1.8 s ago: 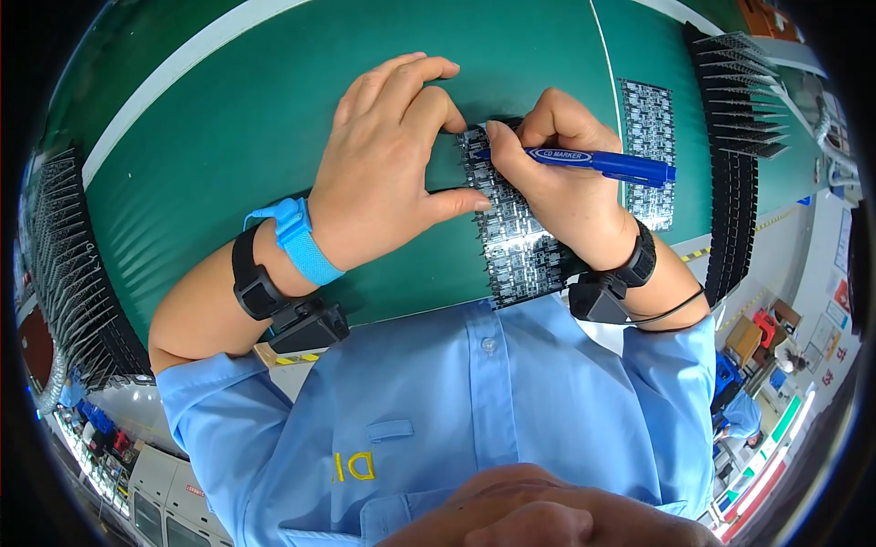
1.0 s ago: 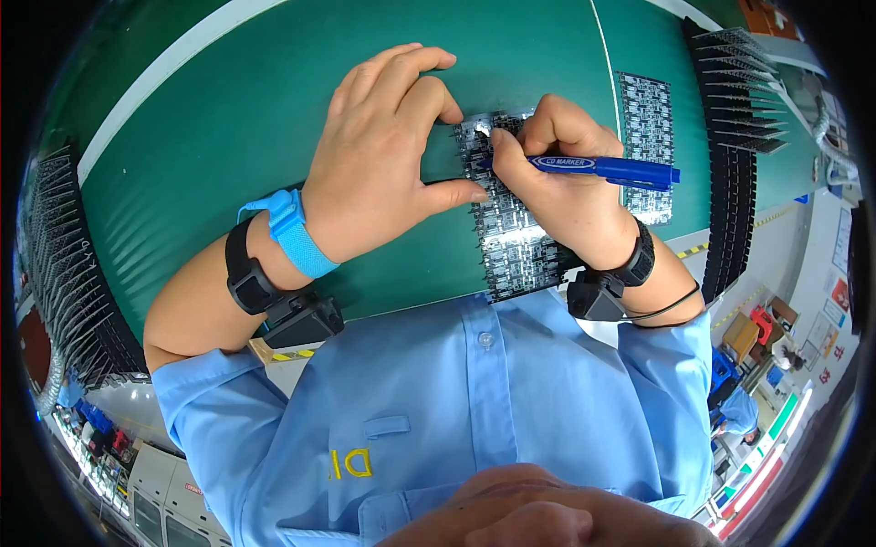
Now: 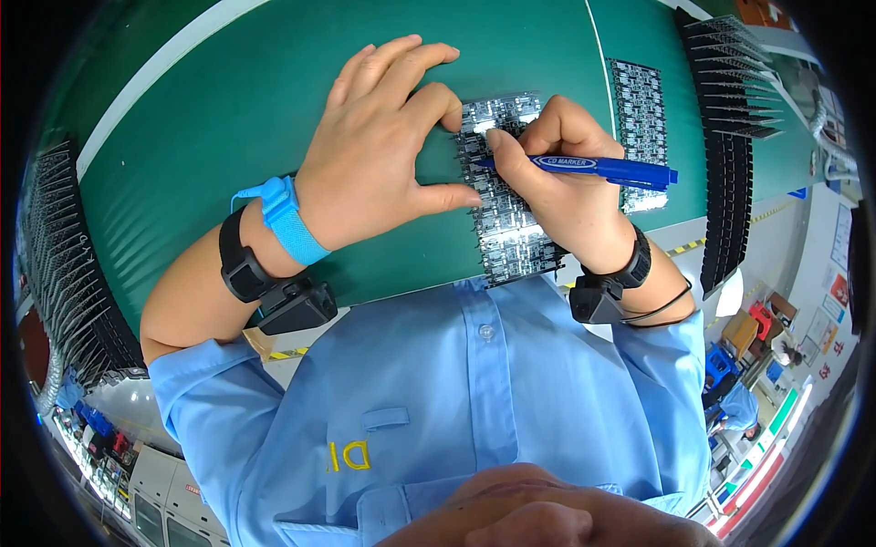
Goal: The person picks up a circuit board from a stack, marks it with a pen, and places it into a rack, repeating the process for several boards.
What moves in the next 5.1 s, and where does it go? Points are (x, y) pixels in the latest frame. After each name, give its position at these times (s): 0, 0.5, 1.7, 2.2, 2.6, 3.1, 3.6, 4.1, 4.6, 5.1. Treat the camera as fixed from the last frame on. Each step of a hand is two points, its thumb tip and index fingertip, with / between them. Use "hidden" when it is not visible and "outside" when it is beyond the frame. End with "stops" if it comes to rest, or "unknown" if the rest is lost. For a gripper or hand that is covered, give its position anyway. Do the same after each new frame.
blue marker pen: (582, 167) (577, 173) (591, 190) (584, 213) (578, 214) (587, 229) (578, 229) (588, 243) (580, 242) (597, 250)
right hand: (487, 136)/(537, 161) (489, 143)/(530, 164) (499, 159)/(545, 182) (502, 181)/(539, 201) (496, 181)/(535, 201) (508, 195)/(548, 214) (498, 200)/(536, 218) (509, 210)/(546, 231) (503, 213)/(539, 232) (519, 219)/(555, 235)

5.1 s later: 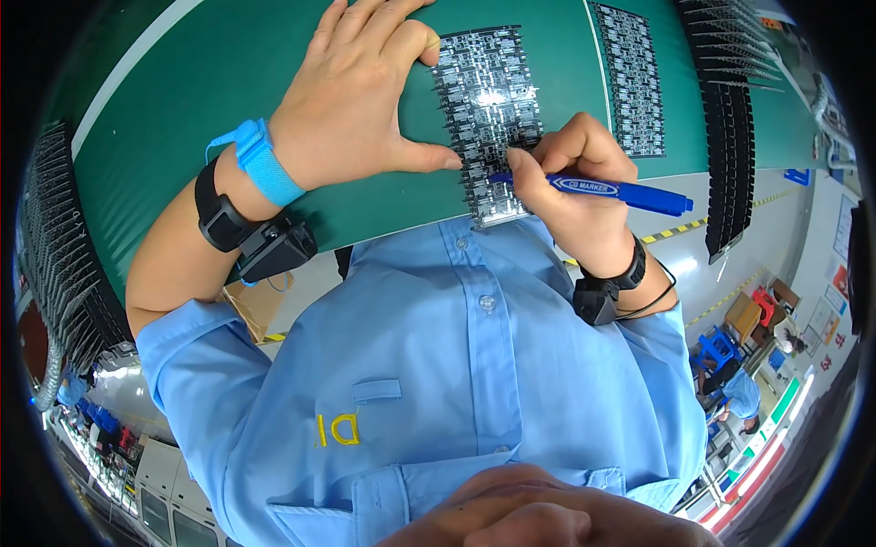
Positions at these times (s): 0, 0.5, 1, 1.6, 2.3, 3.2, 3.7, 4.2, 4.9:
blue marker pen: (594, 189) (577, 202) (585, 198) (580, 215) (592, 206) (595, 41) (602, 45) stops
right hand: (508, 158)/(547, 173) (495, 173)/(534, 188) (502, 172)/(541, 188) (501, 185)/(540, 204) (508, 180)/(548, 196) (518, 20)/(560, 39) (522, 23)/(564, 43) stops

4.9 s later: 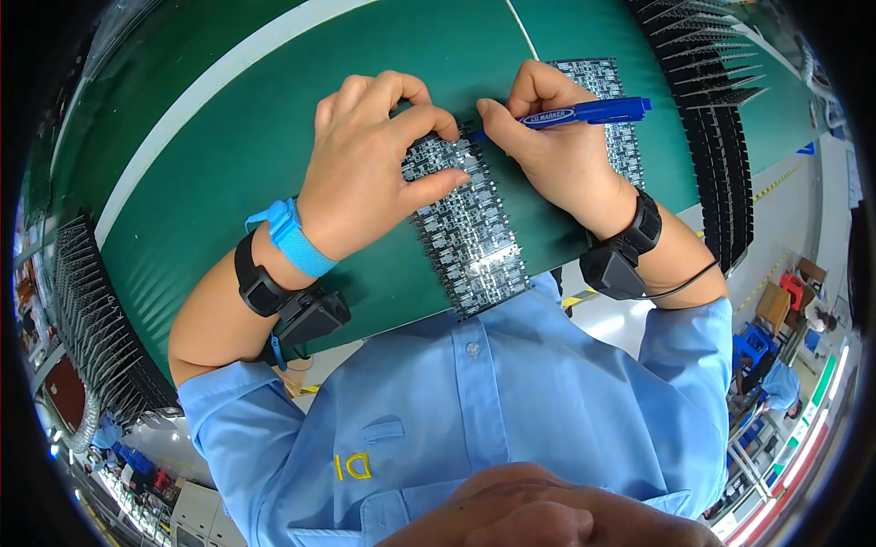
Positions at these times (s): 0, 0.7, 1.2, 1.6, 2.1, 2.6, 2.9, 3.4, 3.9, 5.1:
blue marker pen: (563, 116) (573, 111) (574, 139) (570, 141) (579, 157) (577, 159) (584, 155) (588, 187) (583, 184) (585, 206)
right hand: (477, 110)/(525, 125) (484, 105)/(531, 121) (488, 128)/(533, 141) (485, 128)/(529, 144) (498, 148)/(542, 162) (493, 149)/(534, 162) (499, 143)/(542, 157) (506, 172)/(545, 186) (501, 168)/(541, 182) (508, 184)/(545, 201)

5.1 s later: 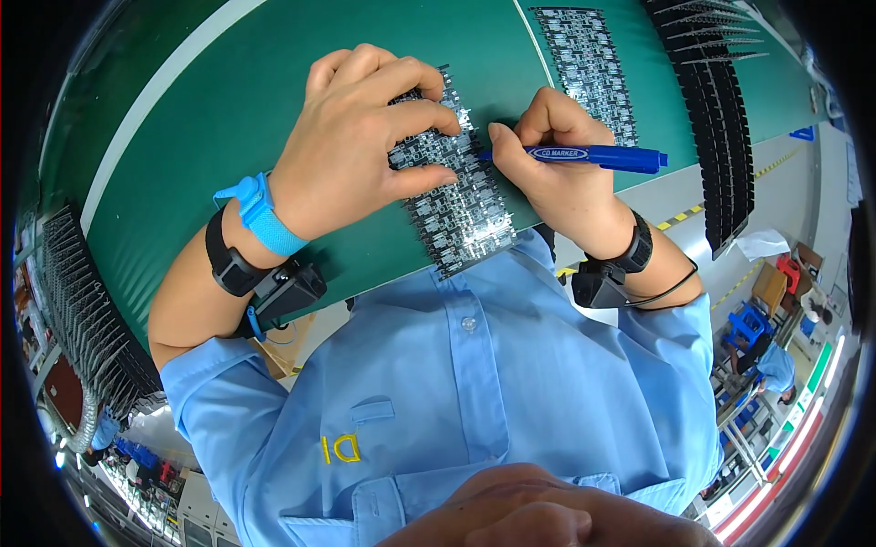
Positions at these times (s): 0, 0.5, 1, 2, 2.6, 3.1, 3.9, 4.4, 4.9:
blue marker pen: (575, 155) (585, 164) (579, 167) (584, 184) (594, 199) (588, 201) (595, 217) stops
left hand: (426, 172)/(441, 129) (428, 171)/(443, 128) (427, 170)/(443, 126) (440, 213)/(462, 186) (441, 213)/(464, 191) (442, 212)/(459, 192) (437, 225)/(465, 191) stops
right hand: (490, 133)/(530, 150) (503, 138)/(541, 159) (499, 146)/(536, 164) (503, 162)/(543, 181) (516, 177)/(555, 195) (510, 180)/(551, 197) (519, 195)/(558, 213) stops

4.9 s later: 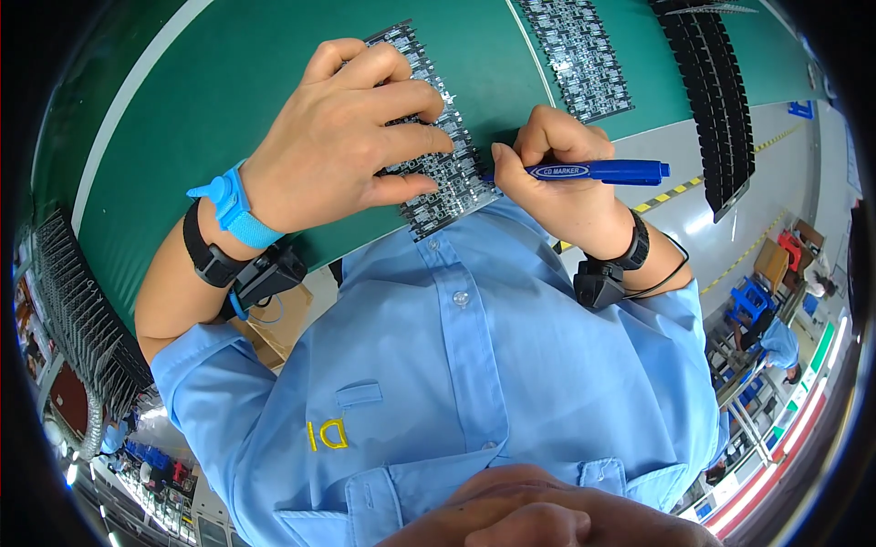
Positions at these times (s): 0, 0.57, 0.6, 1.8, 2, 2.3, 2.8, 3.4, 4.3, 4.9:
blue marker pen: (578, 171) (589, 186) (587, 188) (632, 169) (586, 161) (615, 113) (587, 81) (651, 107) (680, 96) (750, 62)
circuit board panel: (418, 129) (416, 129) (417, 129) (419, 127) (409, 129) (394, 123) (306, 32) (332, 0) hidden hidden
circuit board panel: (578, 49) (578, 49) (578, 49) (552, 35) (542, 33) (538, 27) (550, 6) (577, 27) (522, 36) outside
left hand: (411, 187)/(437, 145) (413, 188)/(441, 154) (413, 189)/(441, 154) (405, 117)/(404, 43) (393, 111)/(360, 32) (361, 79)/(343, 51) (222, 44)/(236, 29) (250, 30)/(256, 4) (101, 266)/(80, 288) (126, 315)/(122, 335)
right hand: (495, 152)/(538, 169) (508, 166)/(547, 181) (507, 166)/(546, 181) (583, 140)/(615, 128) (545, 158)/(587, 130) (554, 116)/(619, 88) (578, 81)/(612, 64) (626, 70)/(618, 62) (679, 84)/(693, 93) (738, 43)/(757, 55)

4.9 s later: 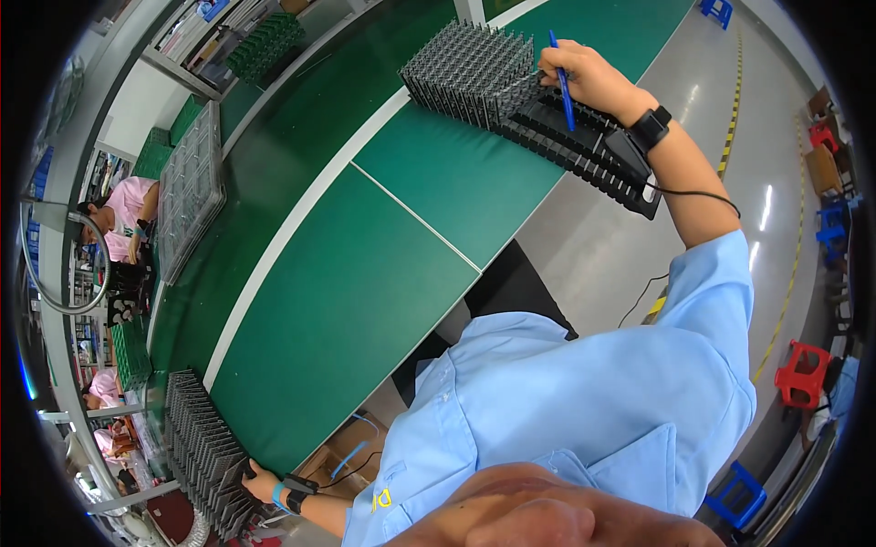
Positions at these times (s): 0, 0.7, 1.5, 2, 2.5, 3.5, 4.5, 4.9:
blue marker pen: (563, 81) (541, 82) (544, 74) (535, 73) (537, 75) (539, 76) (548, 73) (566, 53)
circuit board panel: hidden hidden (232, 495) (225, 452) (249, 407) (273, 377) (272, 385) (278, 366)
left hand: (249, 459)/(244, 475) (224, 486)/(206, 488) (215, 487)/(206, 483) (218, 466)/(215, 463) (249, 416)/(244, 410) (265, 392)/(255, 382) (262, 397)/(252, 390) (269, 391)/(257, 376)
right hand: (547, 78)/(556, 71) (535, 76)/(537, 76) (541, 70)/(543, 70) (532, 62)/(530, 65) (536, 65)/(531, 66) (537, 69)/(530, 67) (547, 68)/(540, 63) (564, 44)/(541, 25)

